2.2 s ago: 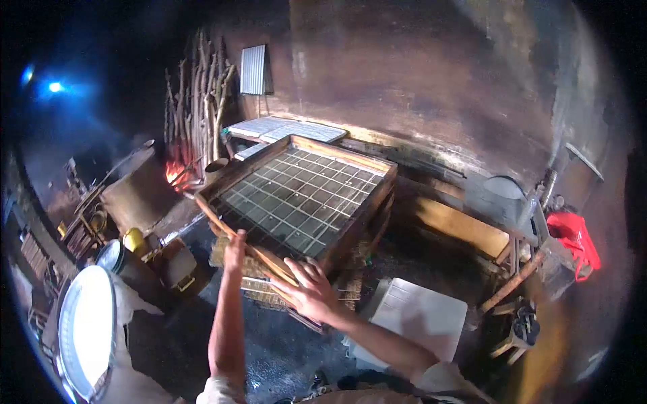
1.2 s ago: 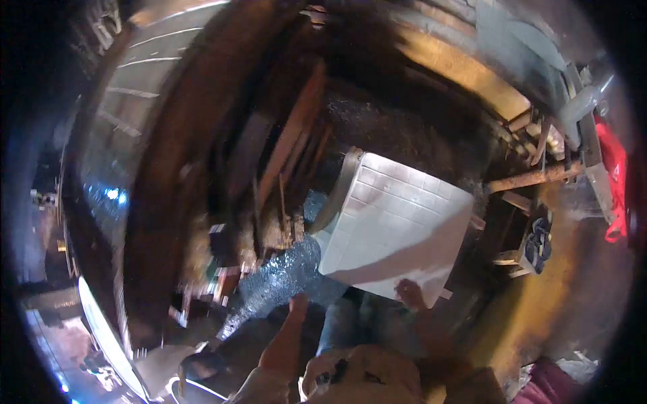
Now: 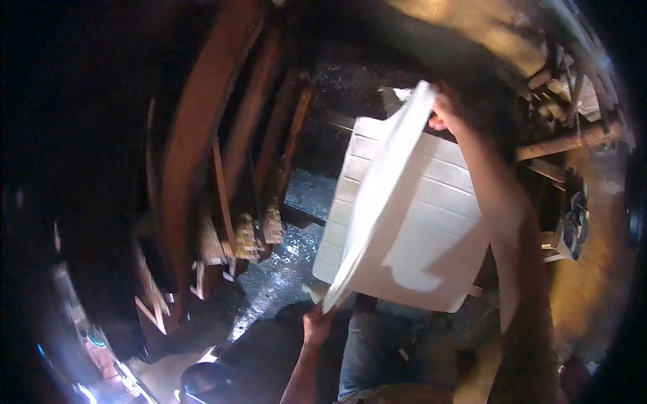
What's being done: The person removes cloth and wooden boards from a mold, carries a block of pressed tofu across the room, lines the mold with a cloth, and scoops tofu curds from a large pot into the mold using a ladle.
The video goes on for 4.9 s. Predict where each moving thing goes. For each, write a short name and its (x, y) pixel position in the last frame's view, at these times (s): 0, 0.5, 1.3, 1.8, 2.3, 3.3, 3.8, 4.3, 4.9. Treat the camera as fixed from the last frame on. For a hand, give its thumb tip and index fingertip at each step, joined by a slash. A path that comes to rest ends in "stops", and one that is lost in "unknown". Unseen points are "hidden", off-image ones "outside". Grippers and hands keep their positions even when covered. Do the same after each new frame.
white pressed tofu slab with grid pattern: (414, 224) (414, 224) (414, 224) (414, 224) (412, 216) (445, 291) (461, 358) (397, 323) (407, 300)
white cloth: (384, 192) (551, 276) (496, 258) (496, 237) (496, 237) hidden hidden hidden hidden
left hand: (337, 308)/(329, 297) (514, 380)/(517, 366) (423, 321)/(423, 310) (331, 185)/(326, 182) (356, 186)/(346, 182) (387, 312)/(370, 289) outside outside (405, 392)/(408, 391)
right hand: (428, 90)/(428, 89) (628, 197)/(623, 185) (481, 320)/(483, 315) (477, 269)/(478, 259) (496, 278)/(499, 277) (524, 306)/(528, 292) (578, 320)/(576, 303) (480, 218)/(456, 196) (422, 207)/(409, 199)

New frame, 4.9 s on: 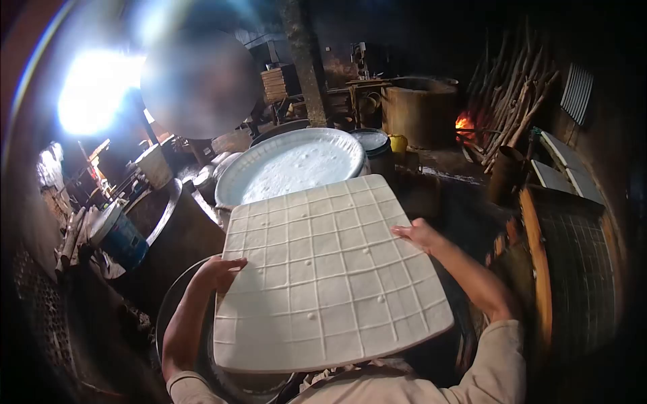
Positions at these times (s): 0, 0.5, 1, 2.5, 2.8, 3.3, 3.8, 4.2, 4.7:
white pressed tofu slab with grid pattern: (323, 271) (326, 279) (351, 260) (407, 121) (391, 117) (391, 120) (390, 123) (381, 121) (349, 118)
left hand: (244, 262)/(235, 273) (235, 265)/(226, 279) (278, 226)/(270, 238) (379, 110)/(376, 118) (374, 104)/(370, 111) (379, 106)/(371, 115) (376, 115)/(368, 125) (367, 114)/(364, 119) (331, 116)/(330, 119)
right hand: (394, 228)/(395, 232) (390, 230)/(404, 231) (425, 240)/(444, 240) (434, 95)/(437, 99) (411, 95)/(413, 98) (407, 102)/(409, 107) (403, 102)/(405, 106) (395, 101)/(397, 106) (364, 99)/(367, 102)

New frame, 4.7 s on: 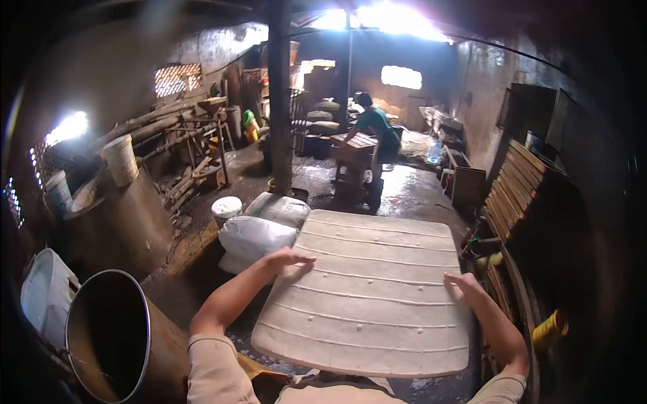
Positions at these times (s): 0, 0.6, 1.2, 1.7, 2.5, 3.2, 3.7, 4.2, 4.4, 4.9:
white pressed tofu slab with grid pattern: (369, 288) (390, 234) (348, 222) (338, 203) (351, 178) (347, 166) (346, 158) (352, 158) (350, 157) (345, 155)
left hand: (307, 260)/(309, 261) (356, 221)/(343, 226) (313, 214)/(305, 219) (309, 197)/(300, 203) (328, 170)/(322, 175) (327, 157)/(321, 162) (326, 152)/(321, 155) stops
right hand: (447, 275)/(450, 282) (441, 219)/(445, 227) (384, 208)/(386, 214) (367, 188)/(371, 194) (374, 167)/(377, 172) (369, 158)/(371, 162) (359, 146)/(362, 151) (358, 142)/(362, 147) stops

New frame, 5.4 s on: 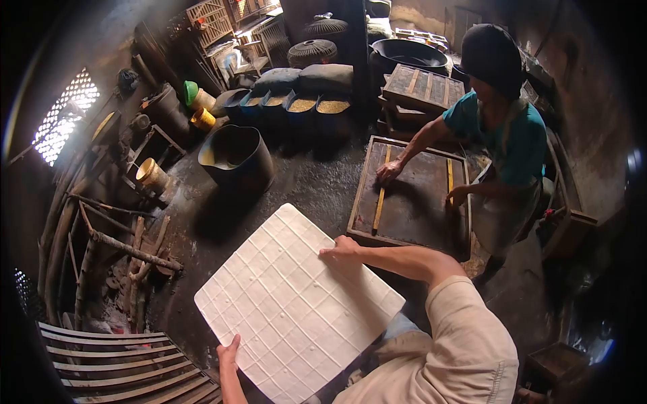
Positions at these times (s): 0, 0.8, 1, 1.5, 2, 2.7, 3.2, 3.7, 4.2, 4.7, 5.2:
white pressed tofu slab with grid pattern: (293, 301) (296, 304) (303, 296) (358, 271) (401, 248) (397, 244) (397, 244) hidden hidden hidden hidden
left hand: (239, 337)/(233, 340) (229, 329)/(225, 329) (230, 308)/(226, 303) (302, 236)/(298, 228) (376, 196)/(367, 187) (358, 212)/(355, 195) (337, 393)/(343, 386) unknown
right hand: (322, 253)/(340, 255) (337, 256)/(353, 257) (360, 258)/(372, 261) (433, 284)/(435, 289) (450, 294)/(447, 301) (442, 349)/(445, 347) outside outside outside unknown

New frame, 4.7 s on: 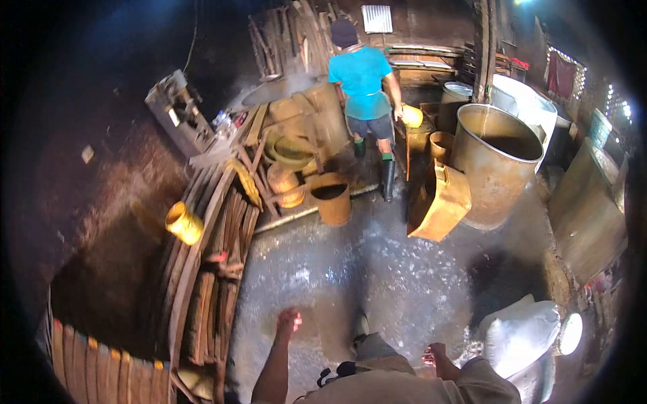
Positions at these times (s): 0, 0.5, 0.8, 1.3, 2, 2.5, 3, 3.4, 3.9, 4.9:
left hand: (295, 313)/(295, 314) (281, 277)/(283, 281) (321, 188)/(323, 189) (344, 128)/(345, 129) (339, 114)/(339, 115) (369, 75)/(369, 75) (392, 74)/(392, 75) (400, 75)/(401, 76) (421, 70)/(422, 71) (465, 70)/(466, 72)
right hand: (430, 345)/(428, 346) (406, 203)/(405, 205) (416, 215)/(414, 219) (417, 170)/(416, 173) (399, 115)/(399, 116) (401, 113)/(399, 114) (410, 88)/(410, 91) (406, 92)/(405, 94) (407, 93)/(408, 95) (454, 85)/(453, 86)

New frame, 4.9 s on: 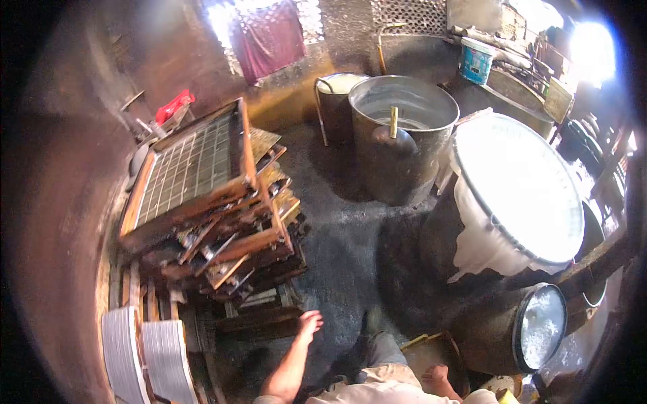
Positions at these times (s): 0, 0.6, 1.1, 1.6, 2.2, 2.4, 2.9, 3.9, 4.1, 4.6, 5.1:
white cloth: hidden (245, 158) (245, 158) (245, 158) (242, 164) (237, 154) (229, 97) (232, 50) (250, 53) (258, 67) (247, 83)
left hand: (318, 316)/(319, 313) (332, 189)/(332, 191) (296, 131)/(296, 134) (262, 156)/(263, 158) (251, 132)/(252, 136) (251, 131)/(252, 134) (246, 117)/(241, 121) (250, 100)/(242, 105) (255, 87)/(249, 90) (255, 55)/(250, 53) (251, 83)/(248, 85)
right hand: (431, 364)/(427, 366) (395, 182)/(394, 183) (310, 110)/(310, 112) (258, 126)/(259, 128) (255, 150)/(252, 150) (249, 139)/(249, 141) (222, 89)/(221, 89) (238, 17)/(236, 17) (247, 31)/(245, 32) (263, 83)/(256, 81) (243, 70)/(240, 73)

